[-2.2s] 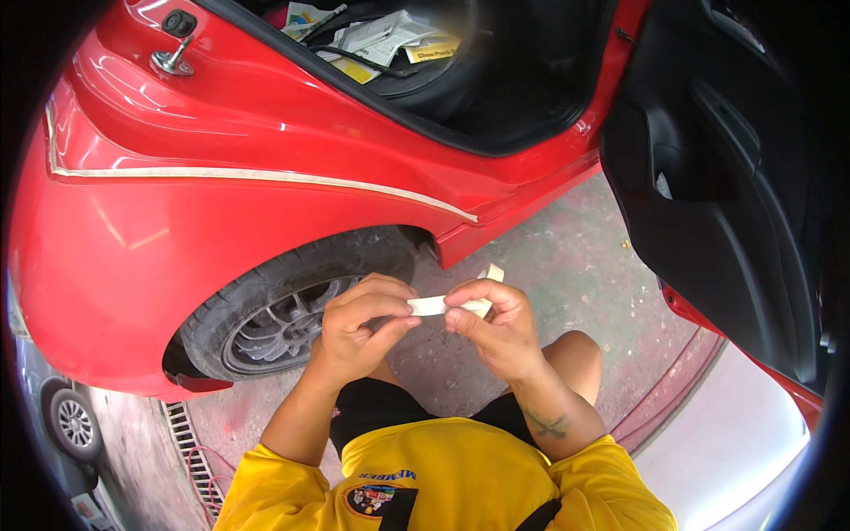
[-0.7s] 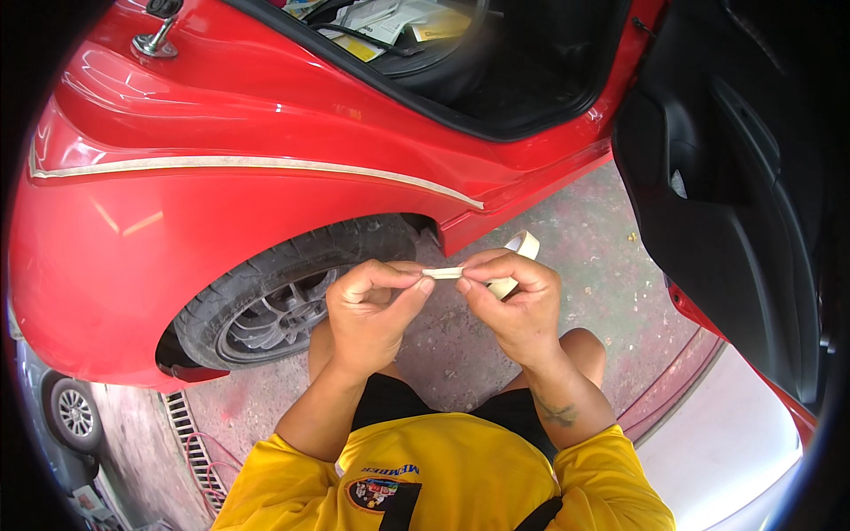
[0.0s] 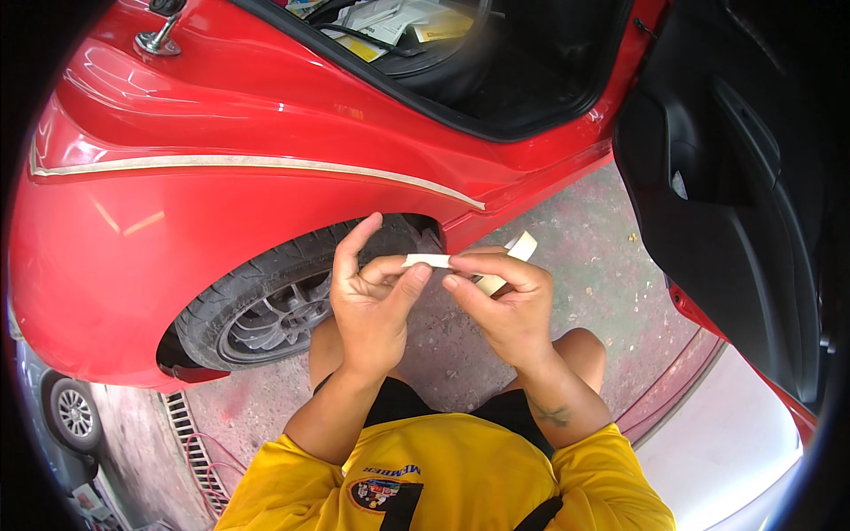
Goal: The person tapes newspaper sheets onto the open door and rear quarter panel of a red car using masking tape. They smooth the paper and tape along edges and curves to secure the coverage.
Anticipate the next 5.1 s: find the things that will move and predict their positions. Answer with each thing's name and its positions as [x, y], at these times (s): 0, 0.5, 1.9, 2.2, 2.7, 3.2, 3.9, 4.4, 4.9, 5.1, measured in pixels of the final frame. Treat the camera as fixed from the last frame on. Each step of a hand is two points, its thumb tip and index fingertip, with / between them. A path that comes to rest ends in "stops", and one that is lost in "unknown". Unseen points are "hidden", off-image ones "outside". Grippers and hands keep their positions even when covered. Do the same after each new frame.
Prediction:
roll of masking tape: [509, 263] [514, 266] [516, 261] [516, 260] [506, 277] [489, 289] [506, 232] [508, 213] stops
short strip of masking tape: [428, 260] [433, 253] [429, 262] [432, 260] [445, 261] [474, 252] [485, 221] [477, 214] stops
left hand: [422, 272]/[371, 218] [429, 267]/[436, 257] [402, 267]/[407, 260] [400, 265]/[409, 259] [408, 260]/[415, 259] [451, 252]/[457, 253] [438, 286]/[438, 278] [416, 326]/[420, 323] stops
right hand: [449, 286]/[451, 256] [456, 288]/[453, 258] [460, 282]/[465, 268] [465, 272]/[468, 258] [471, 273]/[492, 226] [474, 273]/[474, 261] [483, 227]/[484, 227] [478, 219]/[479, 214] stops

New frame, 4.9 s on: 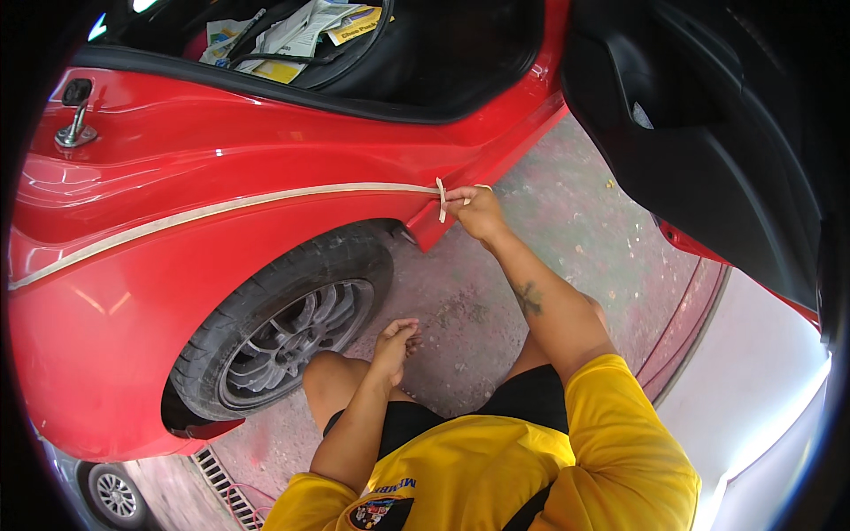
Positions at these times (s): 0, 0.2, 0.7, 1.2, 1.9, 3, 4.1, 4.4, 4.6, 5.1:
roll of masking tape: [478, 192] [476, 192] [477, 187] [473, 187] [477, 191] [469, 172] [460, 235] [468, 242] [467, 236] [474, 212]
right hand: [445, 207]/[443, 201] [444, 206]/[442, 201] [443, 204]/[440, 199] [440, 205]/[438, 199] [436, 208]/[435, 202] [438, 200]/[443, 197] [426, 222]/[432, 209] [425, 231]/[441, 207] [425, 228]/[435, 206] [429, 214]/[435, 197]

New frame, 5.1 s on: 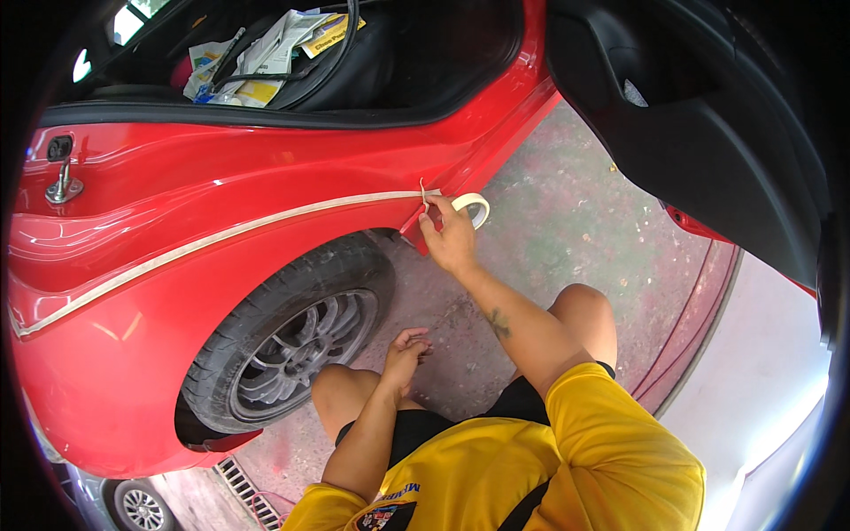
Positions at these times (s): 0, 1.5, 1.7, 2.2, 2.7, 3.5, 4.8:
right hand: [423, 217]/[429, 199] [431, 222]/[427, 193] [436, 228]/[429, 200] [422, 204]/[427, 205] [428, 201]/[426, 204] [429, 197]/[427, 202] [424, 187]/[424, 193]

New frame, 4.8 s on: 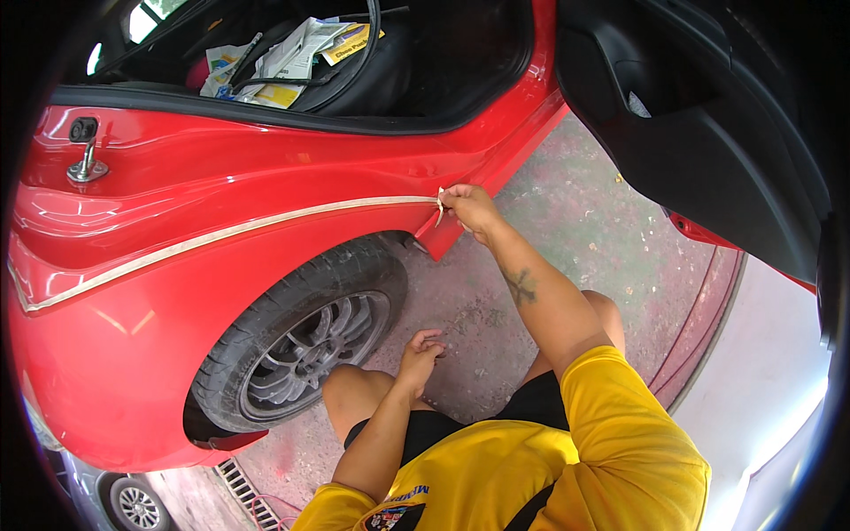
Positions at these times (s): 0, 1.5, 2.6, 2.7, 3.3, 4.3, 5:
roll of masking tape: hidden [463, 208] [481, 249] [483, 249] hidden hidden hidden
left hand: [438, 348]/[441, 332] [441, 351]/[444, 336] [451, 344]/[452, 331] [449, 343]/[451, 330] [471, 392]/[473, 388] [367, 500]/[361, 483] outside/[329, 525]
right hand: [438, 194]/[438, 200] [440, 201]/[437, 205] [450, 246]/[455, 263] [451, 262]/[456, 279] [491, 369]/[489, 364] unknown

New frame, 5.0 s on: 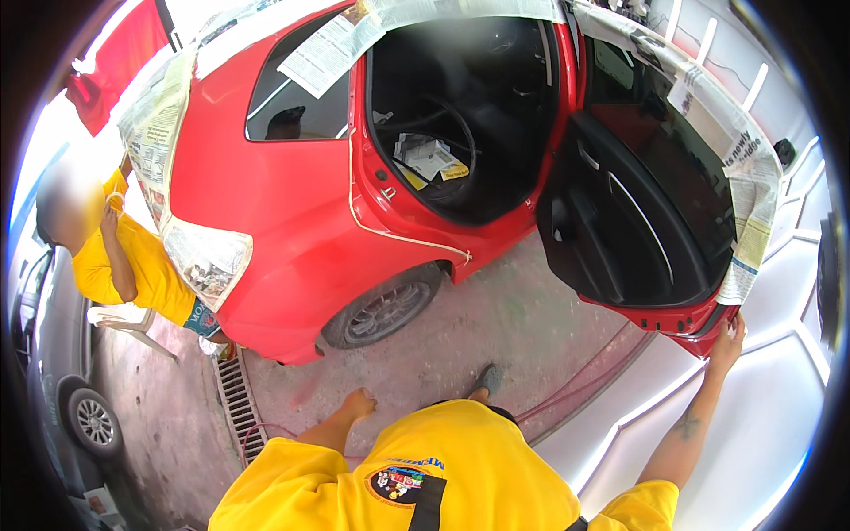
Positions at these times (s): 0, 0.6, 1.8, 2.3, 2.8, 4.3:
roll of masking tape: hidden [649, 278] [626, 158] [635, 156] [639, 135] [665, 92]
red rear car door: [653, 199] [592, 210] [550, 148] [549, 189] stops
long folded newspaper sheet: hidden hidden [612, 67] [612, 67] [617, 67] [660, 85]
left hand: [376, 402]/[370, 399] [433, 363]/[431, 356] [561, 280]/[552, 280] [602, 73]/[591, 70] [586, 60]/[577, 60] [665, 97]/[665, 95]
right hand: [726, 321]/[736, 311] [597, 308]/[616, 274] [611, 169]/[606, 154] [624, 164]/[620, 152] [631, 141]/[627, 133] [647, 95]/[654, 80]

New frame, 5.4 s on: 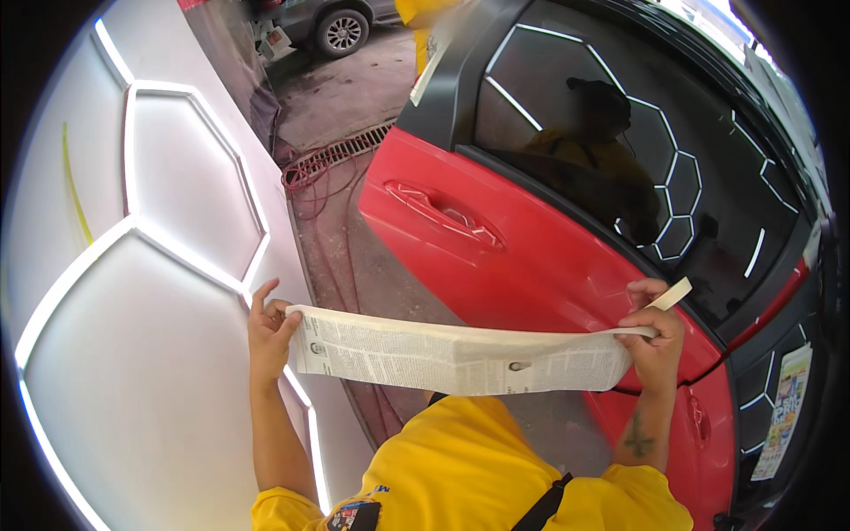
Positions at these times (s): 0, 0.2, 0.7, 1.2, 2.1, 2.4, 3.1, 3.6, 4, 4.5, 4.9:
roll of masking tape: [668, 296] [476, 229] [357, 139] [379, 132] [512, 85] [515, 85] [529, 101] [533, 101] [535, 99] [543, 99] [554, 98]
long folded newspaper sheet: [458, 356] [373, 272] [314, 159] [396, 62] [553, 60] [562, 54] [548, 67] [542, 71] [543, 71] [543, 70] [547, 66]
left hand: [298, 317]/[275, 281] [277, 234]/[257, 196] [311, 168]/[320, 159] [399, 70]/[405, 75] [555, 36]/[570, 42] [568, 39]/[583, 42] [556, 59]/[563, 52] [554, 58]/[566, 54] [553, 57]/[564, 54] [552, 56]/[564, 53] [554, 54]/[582, 45]
right hand: [604, 340]/[614, 325] [424, 266]/[410, 249] [301, 167]/[290, 120] [337, 131]/[354, 120] [521, 69]/[531, 56] [515, 65]/[529, 60] [525, 86]/[537, 70] [521, 84]/[540, 71] [524, 85]/[541, 70] [528, 86]/[547, 69] [526, 83]/[549, 69]

